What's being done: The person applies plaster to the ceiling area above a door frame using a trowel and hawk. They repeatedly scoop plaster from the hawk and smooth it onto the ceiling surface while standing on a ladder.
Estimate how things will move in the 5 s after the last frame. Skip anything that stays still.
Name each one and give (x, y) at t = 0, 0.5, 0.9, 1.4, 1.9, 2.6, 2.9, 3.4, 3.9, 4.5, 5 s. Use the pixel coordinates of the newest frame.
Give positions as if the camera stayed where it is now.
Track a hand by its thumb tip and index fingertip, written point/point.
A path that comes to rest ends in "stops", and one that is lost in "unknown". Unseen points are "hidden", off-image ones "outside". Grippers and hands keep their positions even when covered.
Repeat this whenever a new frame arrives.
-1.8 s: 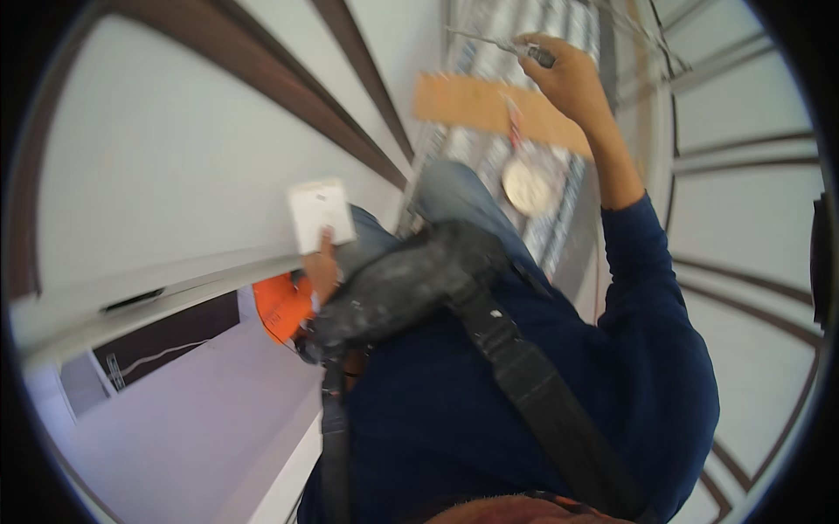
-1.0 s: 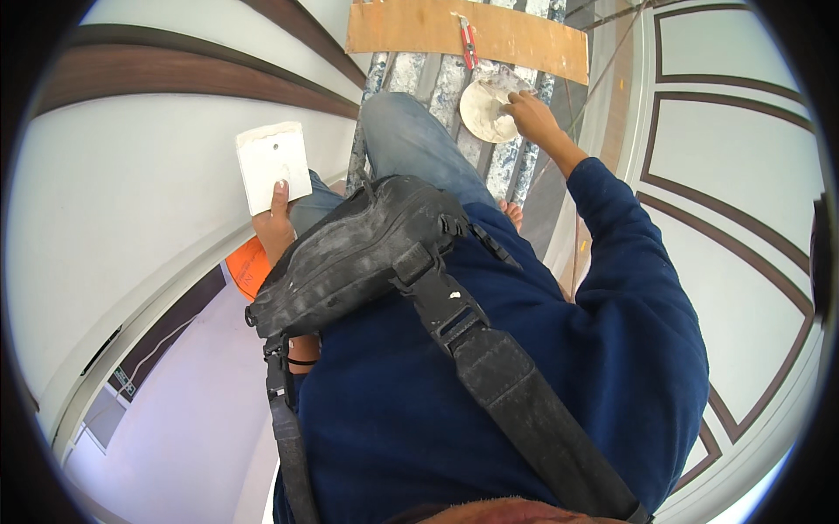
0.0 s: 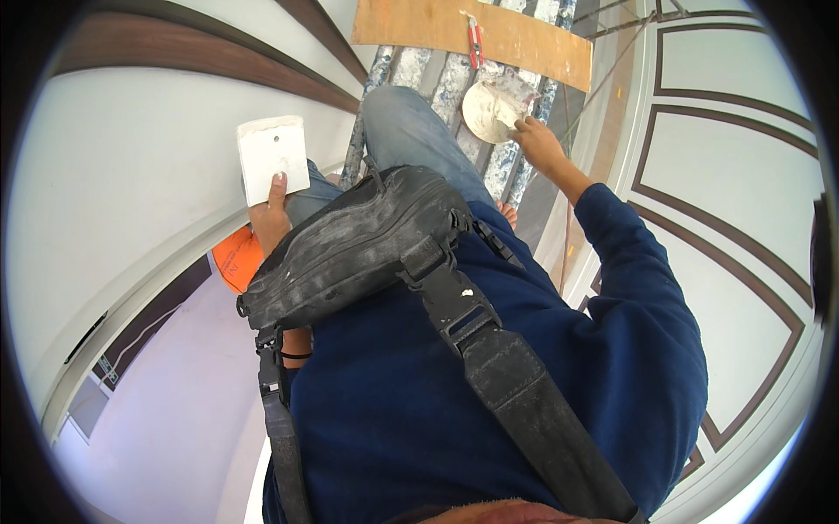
narrow metal putty knife: (514, 126) (514, 136) (516, 143) (527, 138) (509, 132) (520, 115) (520, 126) (519, 141) (521, 138) (518, 149) (519, 122)
white square plastering scraper plate: (273, 159) (274, 158) (274, 157) (282, 141) (279, 147) (282, 151) (279, 147) (287, 140) (287, 141) (289, 142) (287, 134)
left hand: (274, 175)/(274, 166) (276, 175)/(275, 167) (275, 173)/(274, 166) (281, 161)/(283, 153) (278, 164)/(281, 157) (283, 167)/(282, 160) (280, 165)/(277, 156) (286, 158)/(289, 153) (287, 161)/(286, 155) (287, 160)/(292, 158) (285, 155)/(289, 152)
right hand: (524, 143)/(514, 139) (530, 147)/(515, 135) (528, 158)/(529, 144) (540, 161)/(536, 147) (514, 149)/(520, 137) (530, 127)/(524, 115) (530, 145)/(532, 130) (523, 157)/(523, 146) (524, 156)/(525, 142) (526, 149)/(512, 154) (523, 108)/(508, 128)

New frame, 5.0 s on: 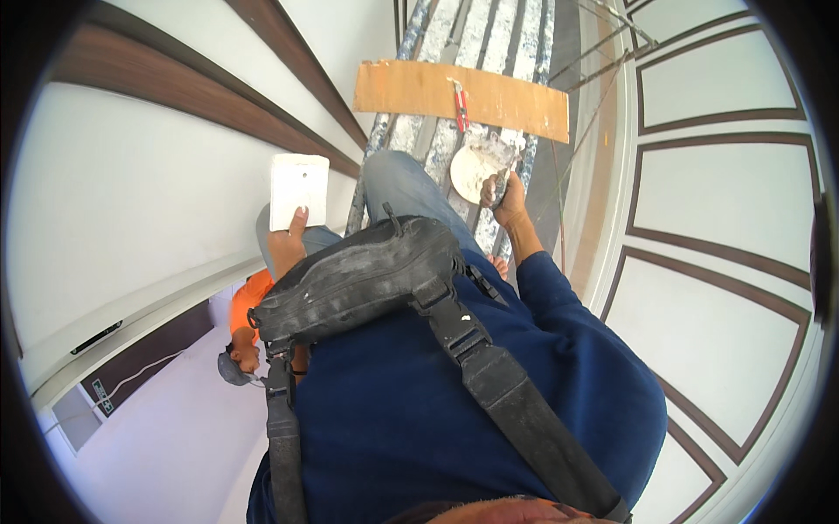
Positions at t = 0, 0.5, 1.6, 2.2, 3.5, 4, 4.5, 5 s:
narrow metal putty knife: (502, 181) outside hidden hidden hidden hidden (459, 161) hidden
white square plastering scraper plate: (299, 191) (270, 169) (254, 164) (258, 177) (250, 186) (216, 181) (238, 191) (176, 140)
left hand: (297, 209)/(300, 208) (274, 184)/(277, 183) (259, 183)/(261, 175) (266, 194)/(263, 185) (253, 201)/(255, 193) (221, 197)/(223, 192) (241, 207)/(249, 195) (177, 160)/(195, 149)
right hand: (505, 168)/(493, 187) outside unknown

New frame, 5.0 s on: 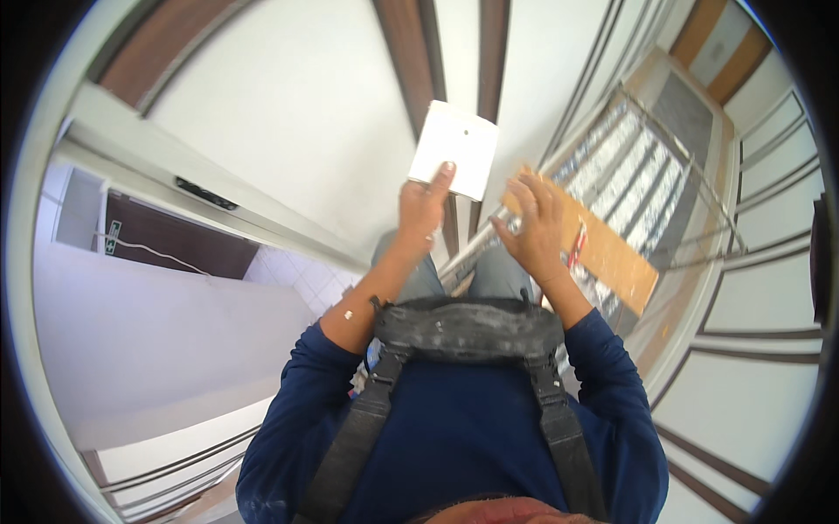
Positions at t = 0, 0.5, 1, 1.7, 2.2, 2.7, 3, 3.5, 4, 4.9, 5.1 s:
white square plastering scraper plate: (454, 149) outside hidden hidden hidden hidden hidden hidden hidden hidden hidden
left hand: (450, 166)/(455, 169) (376, 64)/(346, 11) (282, 60)/(271, 28) (287, 65)/(284, 31) (290, 68)/(288, 34) (294, 67)/(293, 33) (297, 67)/(294, 33) (298, 67)/(298, 33) stops
right hand: (511, 215)/(520, 188) outside unknown

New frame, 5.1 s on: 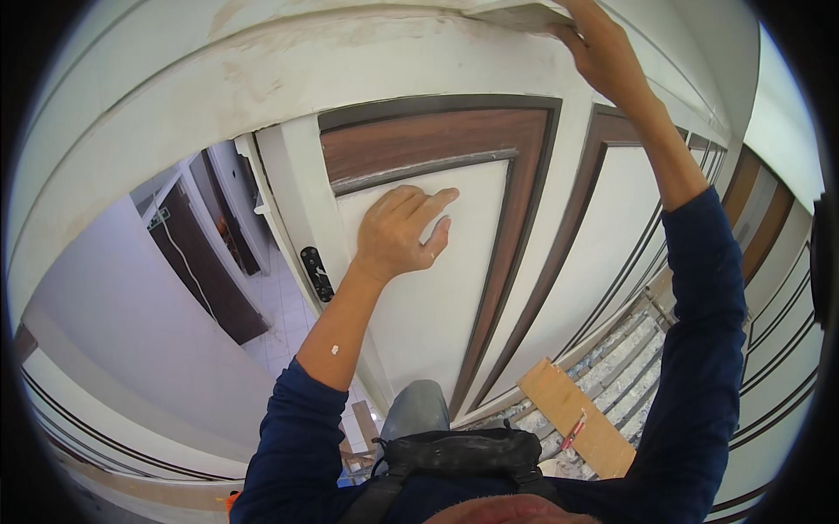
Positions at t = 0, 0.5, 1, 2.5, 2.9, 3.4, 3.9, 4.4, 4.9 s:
white square plastering scraper plate: (519, 16) (518, 21) (512, 18) (505, 19) (465, 9) (496, 18) (499, 18) (488, 16) (404, 6)
left hand: (436, 218)/(451, 194) (432, 221)/(448, 197) (434, 221)/(449, 197) (438, 225)/(451, 198) (435, 227)/(449, 199) (440, 226)/(452, 199) (440, 225)/(453, 199) (442, 225)/(454, 198) (364, 89)/(365, 61)
right hand: (549, 22)/(550, 12) (553, 26)/(556, 18) (553, 26)/(552, 18) (545, 28)/(544, 15) (513, 18)/(514, 6) (533, 24)/(537, 15) (532, 23)/(532, 14) (526, 26)/(530, 17) (439, 3)/outside

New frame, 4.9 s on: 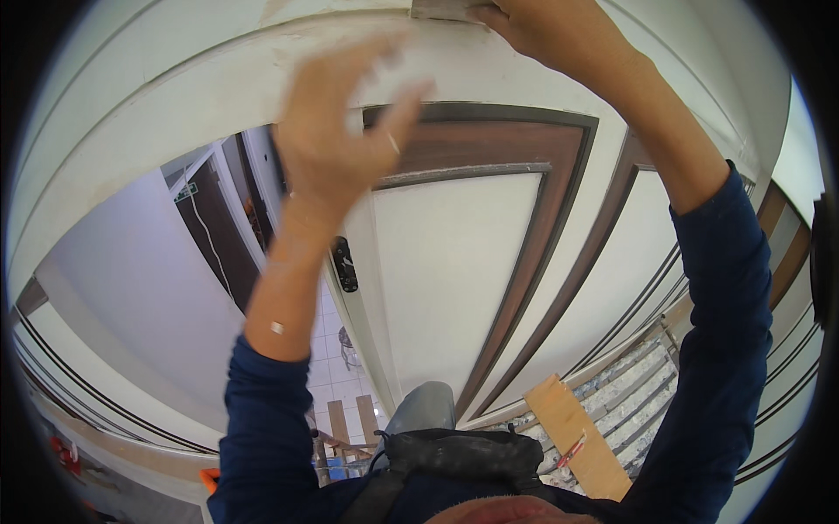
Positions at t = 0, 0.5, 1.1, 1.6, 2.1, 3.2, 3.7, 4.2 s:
white square plastering scraper plate: (452, 8) (505, 16) (509, 28) (512, 37) (444, 17) (338, 19) (503, 15) (605, 42)
left hand: (409, 85)/(413, 58) (483, 9)/outside (475, 14)/(458, 12) (480, 8)/(467, 2) (439, 4)/outside (312, 12)/outside (380, 2)/outside (575, 42)/(590, 27)
right hand: (486, 8)/outside (514, 18)/(516, 6) (511, 23)/(518, 11) (520, 20)/(521, 3) (473, 5)/outside (380, 1)/outside (441, 1)/outside (591, 46)/(588, 23)

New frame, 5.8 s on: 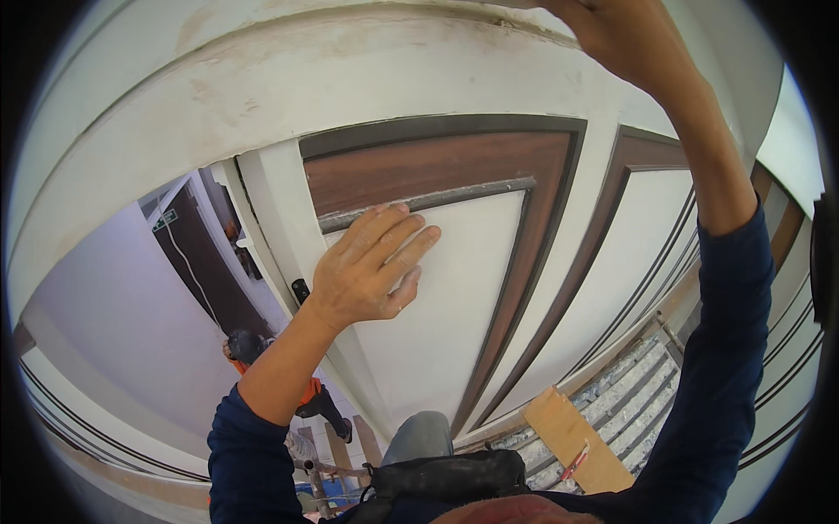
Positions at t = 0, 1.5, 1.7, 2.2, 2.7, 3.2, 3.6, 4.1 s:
white square plastering scraper plate: (511, 3) (543, 26) (595, 38) (568, 32) (638, 56) (637, 65) (669, 271) outside
left hand: (405, 265)/(436, 232) (406, 268)/(434, 236) (410, 268)/(439, 237) (404, 269)/(431, 235) (416, 267)/(444, 233) (412, 266)/(438, 233) (395, 254)/(425, 228) (342, 195)/(338, 176)
right hand: outside (578, 30)/(578, 11) (622, 47)/(620, 26) (590, 37)/(587, 14) (662, 68)/(663, 41) (639, 70)/(653, 65) (690, 253)/(700, 236) outside

